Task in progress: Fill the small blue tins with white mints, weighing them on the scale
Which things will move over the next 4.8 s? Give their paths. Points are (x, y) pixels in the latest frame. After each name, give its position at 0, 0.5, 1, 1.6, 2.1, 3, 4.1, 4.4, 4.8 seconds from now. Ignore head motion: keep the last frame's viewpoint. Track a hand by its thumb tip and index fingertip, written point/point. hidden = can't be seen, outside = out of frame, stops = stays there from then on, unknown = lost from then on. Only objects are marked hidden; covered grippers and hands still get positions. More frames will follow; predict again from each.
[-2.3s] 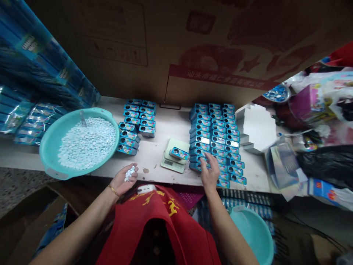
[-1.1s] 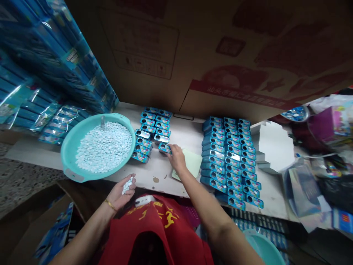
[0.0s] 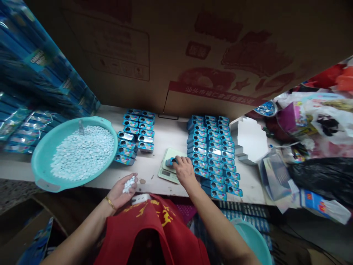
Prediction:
small blue mint tin: (174, 162) (176, 163) (176, 163) (176, 163) (176, 163) (176, 163) (172, 164) (159, 168) (159, 171)
handful of white mints: (129, 184) (128, 185) (126, 189) (129, 187) (142, 186) (142, 191) hidden hidden hidden
left hand: (134, 177)/(136, 175) (132, 178)/(134, 175) (129, 182)/(131, 178) (131, 180)/(134, 177) (145, 179)/(149, 177) (150, 182)/(152, 183) unknown
right hand: (176, 166)/(172, 164) (190, 170)/(190, 163) (187, 167)/(185, 162) (184, 165)/(182, 163) (153, 186)/(149, 177) (148, 194)/(146, 192) (176, 169)/(177, 161) (161, 177)/(151, 168) (160, 181)/(150, 174)

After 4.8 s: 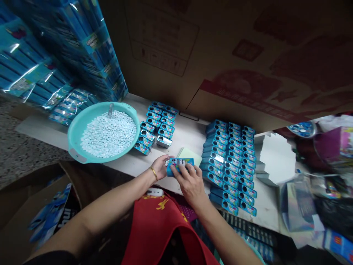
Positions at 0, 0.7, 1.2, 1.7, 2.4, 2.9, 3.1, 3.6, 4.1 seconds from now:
small blue mint tin: (180, 166) (188, 165) (193, 164) (193, 164) (193, 164) (193, 164) (192, 164) (191, 162) (199, 167)
handful of white mints: hidden (168, 163) (159, 175) (162, 191) (159, 188) (159, 187) (160, 180) (174, 160) hidden
left hand: (170, 155)/(173, 157) (171, 155)/(173, 156) (164, 170)/(167, 167) (168, 191)/(174, 186) (165, 187)/(171, 184) (162, 185)/(166, 182) (164, 174)/(168, 174) (177, 163)/(179, 158) (198, 174)/(207, 171)
right hand: (179, 176)/(170, 166) (193, 172)/(196, 164) (193, 179)/(197, 169) (167, 193)/(163, 187) (164, 194)/(160, 189) (196, 175)/(203, 167) (193, 170)/(197, 162) (192, 168)/(196, 161) (205, 167)/(196, 163)

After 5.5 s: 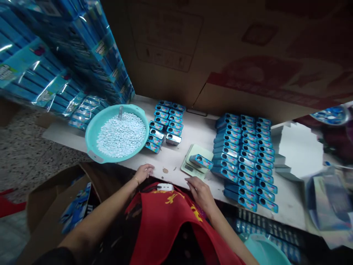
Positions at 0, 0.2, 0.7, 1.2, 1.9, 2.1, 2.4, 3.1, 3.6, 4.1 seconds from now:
left hand: (152, 169)/(154, 169) (144, 169)/(143, 167) (160, 170)/(160, 171) (184, 188)/(190, 187) (168, 168)/(167, 170) (166, 170)/(165, 172) (167, 170)/(165, 172) (163, 170)/(162, 171) stops
right hand: (191, 184)/(185, 181) (187, 188)/(182, 186) (188, 186)/(184, 185) (186, 172)/(177, 176) (197, 180)/(194, 179) (199, 184)/(198, 183) (195, 182)/(195, 181) (204, 160)/(202, 158) (216, 166)/(213, 164) (211, 166)/(207, 163)

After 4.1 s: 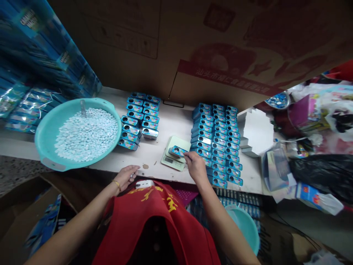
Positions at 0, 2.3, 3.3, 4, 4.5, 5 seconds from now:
small blue mint tin: hidden (195, 159) (180, 148) stops
handful of white mints: hidden (73, 142) (76, 150) (137, 159) (155, 158) (157, 154)
left hand: (139, 168)/(139, 168) (72, 134)/(76, 136) (74, 143)/(74, 143) (135, 150)/(140, 150) (157, 151)/(161, 151) (159, 147)/(163, 147)
right hand: (186, 156)/(182, 154) (199, 165)/(197, 163) (194, 159)/(192, 155) (180, 159)/(181, 152) (158, 164)/(155, 161) (179, 148)/(175, 144)

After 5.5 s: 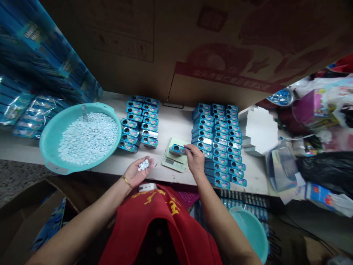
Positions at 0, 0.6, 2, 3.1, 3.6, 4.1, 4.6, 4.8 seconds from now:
handful of white mints: (143, 165) (147, 173) (152, 180) (153, 167) (155, 178) (154, 176) (157, 160) (153, 170)
left hand: (146, 159)/(148, 157) (151, 170)/(154, 165) (156, 185)/(162, 177) (157, 165)/(160, 158) (159, 182)/(164, 174) (157, 181)/(164, 173) (162, 161)/(165, 153) (159, 173)/(164, 163)
right hand: (187, 149)/(184, 147) (172, 165)/(169, 159) (156, 184)/(153, 182) (185, 152)/(182, 149) (158, 182)/(154, 177) (162, 177)/(158, 175) (179, 151)/(175, 146) (163, 172)/(158, 167)

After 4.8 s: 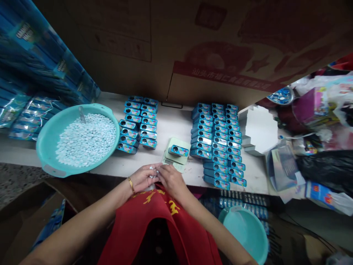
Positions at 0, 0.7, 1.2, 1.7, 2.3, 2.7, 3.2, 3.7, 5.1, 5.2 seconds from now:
small blue mint tin: (178, 151) (178, 151) (178, 151) (178, 151) (178, 151) (178, 151) (178, 151) (147, 154) (145, 149) (145, 149)
small blue mint tin: (202, 154) (202, 154) (202, 154) (202, 154) (202, 154) (202, 154) (202, 154) (202, 154) (180, 156) (182, 156)
handful of white mints: hidden hidden hidden hidden (143, 167) (150, 164) (151, 165) (125, 174) (140, 172) (139, 173)
left hand: (158, 175)/(163, 165) (156, 184)/(161, 176) (143, 157)/(143, 156) (143, 160)/(144, 160) (146, 161)/(146, 163) (154, 159)/(154, 160) (154, 159)/(154, 160) (128, 169)/(131, 169) (144, 168)/(146, 166) (142, 168)/(145, 166)
right hand: (161, 174)/(156, 169) (156, 184)/(152, 184) (179, 154)/(177, 152) (188, 157)/(185, 155) (181, 150)/(178, 149) (176, 154)/(172, 152) (183, 149)/(180, 147) (155, 160)/(153, 150) (182, 159)/(180, 153) (191, 161)/(190, 154)

